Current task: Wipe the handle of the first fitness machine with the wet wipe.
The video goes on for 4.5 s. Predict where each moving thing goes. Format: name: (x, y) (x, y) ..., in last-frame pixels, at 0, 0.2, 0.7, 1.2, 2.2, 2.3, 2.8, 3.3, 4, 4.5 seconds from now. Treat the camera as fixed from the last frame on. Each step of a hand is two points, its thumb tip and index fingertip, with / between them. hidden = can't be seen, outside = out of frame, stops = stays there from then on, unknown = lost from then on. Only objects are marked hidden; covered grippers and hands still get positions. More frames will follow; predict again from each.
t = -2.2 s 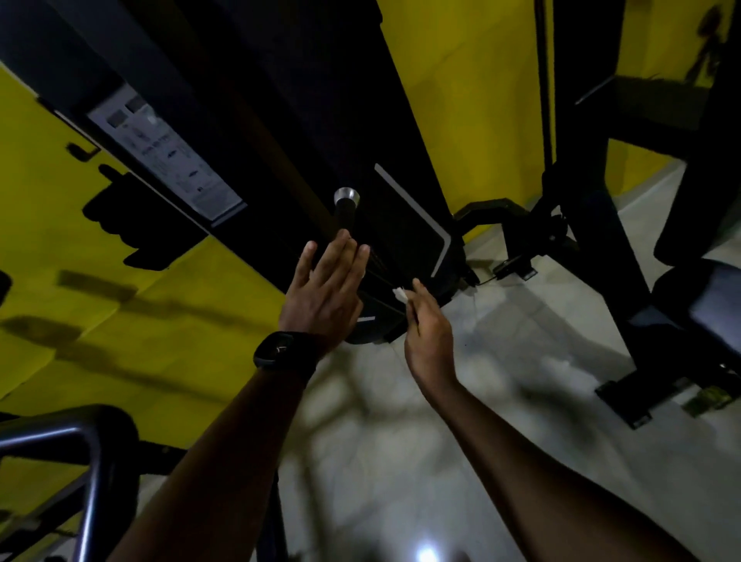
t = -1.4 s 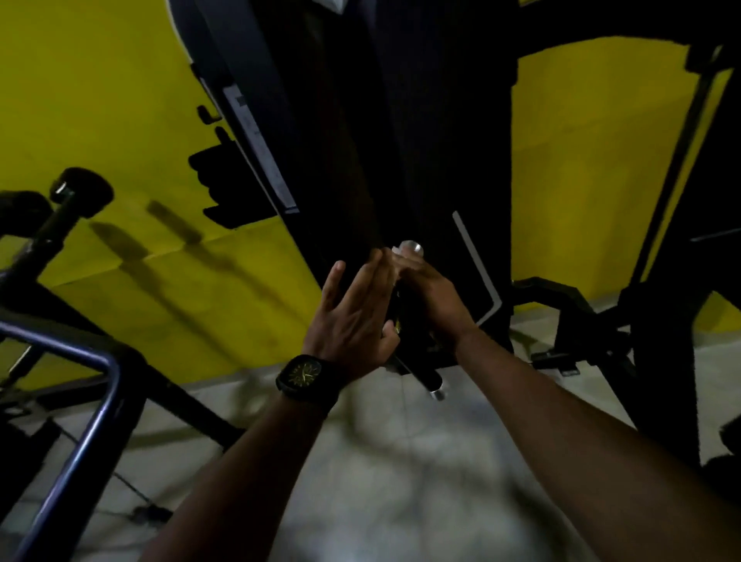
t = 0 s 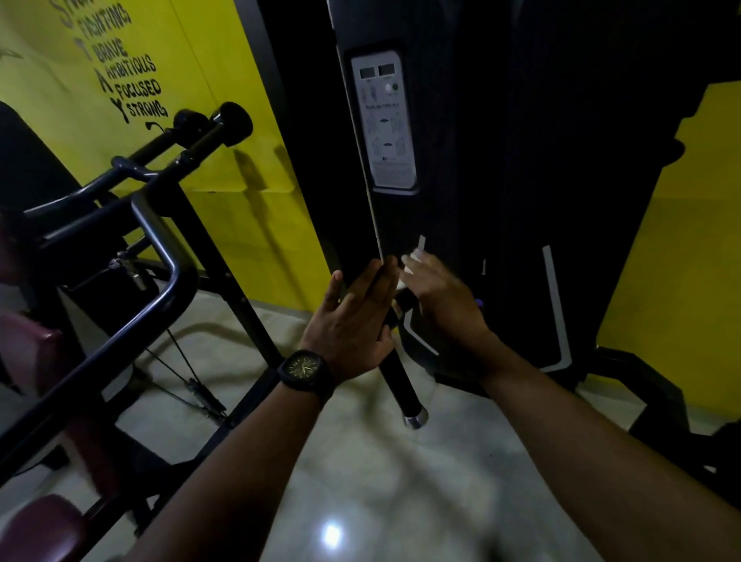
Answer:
white wet wipe: (409, 264) (401, 283) (413, 287) (424, 299) (410, 302) (417, 272) (401, 276) (405, 271) (411, 271) (427, 292)
right hand: (415, 285)/(400, 274) (408, 278)/(408, 281) (418, 320)/(422, 281) (413, 309)/(406, 300) (413, 319)/(409, 282) (418, 305)/(424, 261) (420, 299)/(402, 271) (429, 287)/(404, 264) (429, 273)/(415, 259) (416, 293)/(411, 280)

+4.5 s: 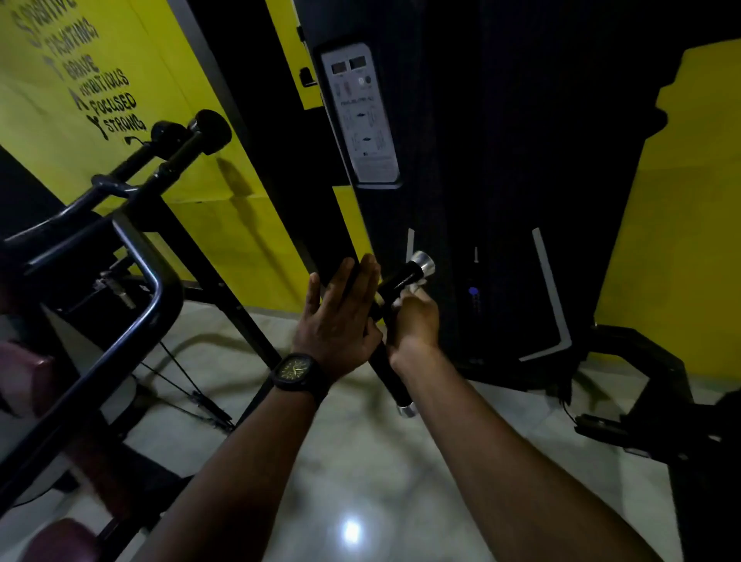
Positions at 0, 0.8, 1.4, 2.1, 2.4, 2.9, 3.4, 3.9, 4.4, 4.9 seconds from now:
white wet wipe: (413, 287) (398, 289) hidden hidden (392, 274) (408, 298) (408, 291) (402, 260) (390, 272) (394, 272)
right hand: (402, 290)/(397, 276) (375, 326)/(392, 289) (399, 275)/(380, 241) (412, 288)/(392, 292) (410, 307)/(387, 279) (404, 302)/(388, 295) (400, 301)/(385, 293) (419, 280)/(415, 243) (415, 287)/(384, 278) (407, 306)/(389, 276)

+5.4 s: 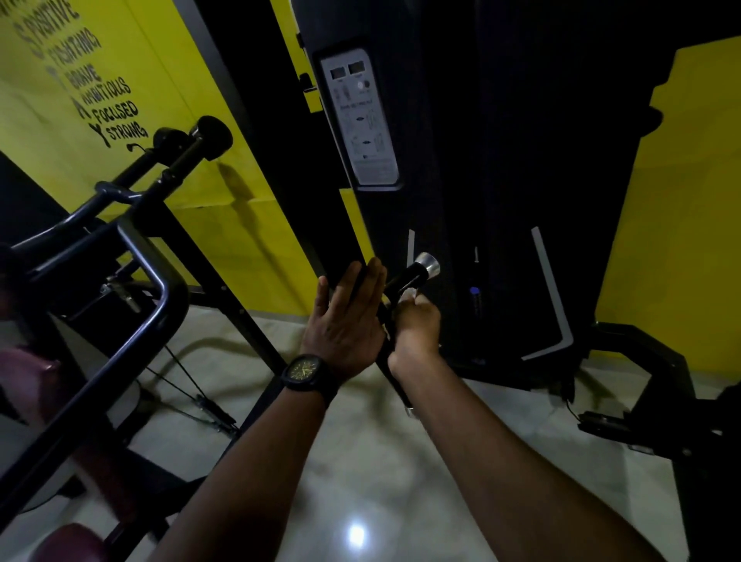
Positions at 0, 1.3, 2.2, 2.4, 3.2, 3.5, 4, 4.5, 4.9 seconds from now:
white wet wipe: (408, 295) hidden (418, 278) (410, 305) (407, 297) (391, 284) (408, 310) outside hidden
right hand: (409, 294)/(393, 287) (395, 292)/(378, 287) (404, 306)/(418, 280) (398, 316)/(387, 304) (404, 305)/(404, 281) (406, 296)/(397, 279) (423, 324)/(414, 302) (702, 520)/(676, 467) unknown

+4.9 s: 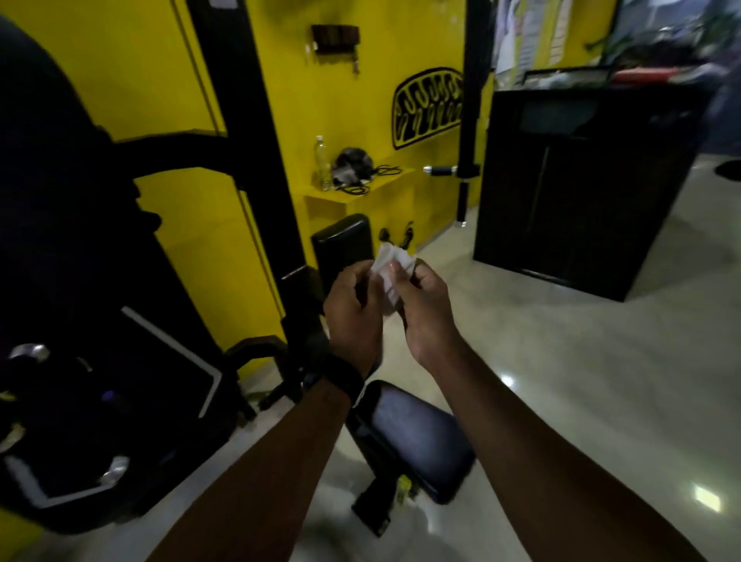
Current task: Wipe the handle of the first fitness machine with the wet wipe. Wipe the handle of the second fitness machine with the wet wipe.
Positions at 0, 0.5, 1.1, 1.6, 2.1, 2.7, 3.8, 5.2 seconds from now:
white wet wipe: (391, 268) (591, 259) (562, 198) (522, 187) (498, 189) (481, 189) (465, 192) (474, 185)
left hand: (376, 273)/(372, 264) (561, 257)/(554, 255) (548, 197)/(547, 192) (515, 189)/(511, 184) (473, 187)/(462, 168) (466, 194)/(451, 167) (450, 202)/(453, 167) (450, 201)/(452, 168)
right hand: (391, 269)/(384, 273) (593, 254)/(580, 260) (561, 198)/(558, 193) (519, 186)/(518, 189) (498, 190)/(500, 190) (481, 193)/(482, 187) (468, 184)/(462, 185) (471, 186)/(473, 185)

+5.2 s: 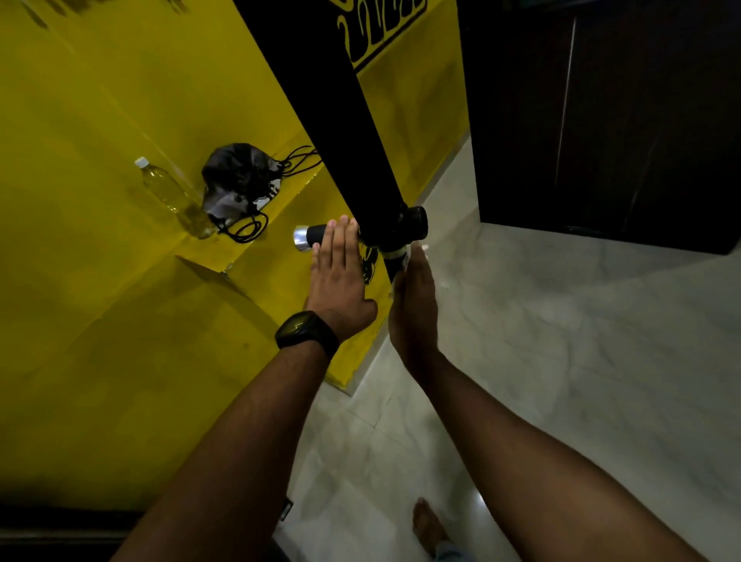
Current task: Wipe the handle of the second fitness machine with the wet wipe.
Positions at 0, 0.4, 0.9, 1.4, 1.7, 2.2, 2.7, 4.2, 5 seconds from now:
white wet wipe: (411, 255) (399, 258) (408, 265) (403, 273) (403, 268) (411, 287) (414, 293) (407, 274) (421, 301)
right hand: (401, 269)/(410, 248) (387, 262)/(401, 242) (391, 283)/(405, 261) (399, 275)/(393, 255) (404, 272)/(395, 263) (409, 307)/(413, 282) (413, 302)/(400, 297) (406, 275)/(399, 270) (401, 304)/(402, 312)

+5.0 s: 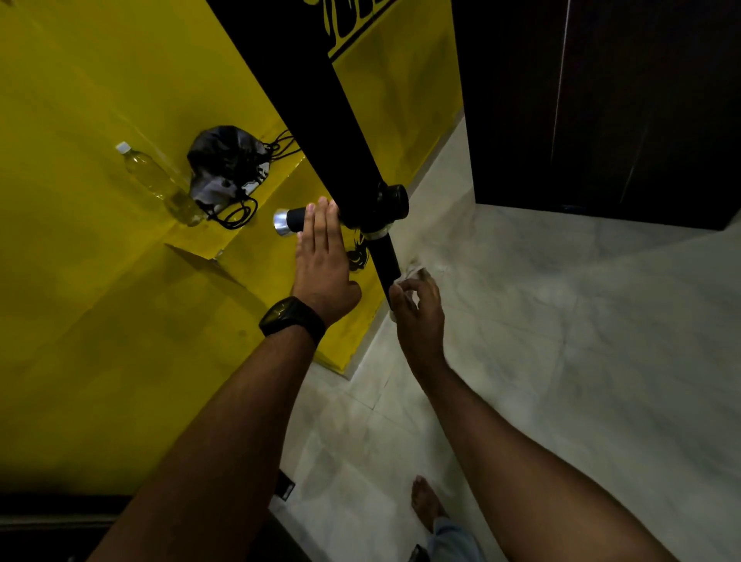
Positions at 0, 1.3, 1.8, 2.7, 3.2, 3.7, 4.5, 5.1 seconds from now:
white wet wipe: (411, 282) (393, 303) (411, 269) (405, 272) (397, 289) (365, 267) hidden hidden
right hand: (390, 285)/(392, 293) (399, 300)/(410, 282) (416, 266)/(412, 262) (403, 277)/(392, 270) (403, 314)/(404, 283) (389, 292)/(366, 275) (389, 295)/(386, 271) (403, 301)/(387, 277)

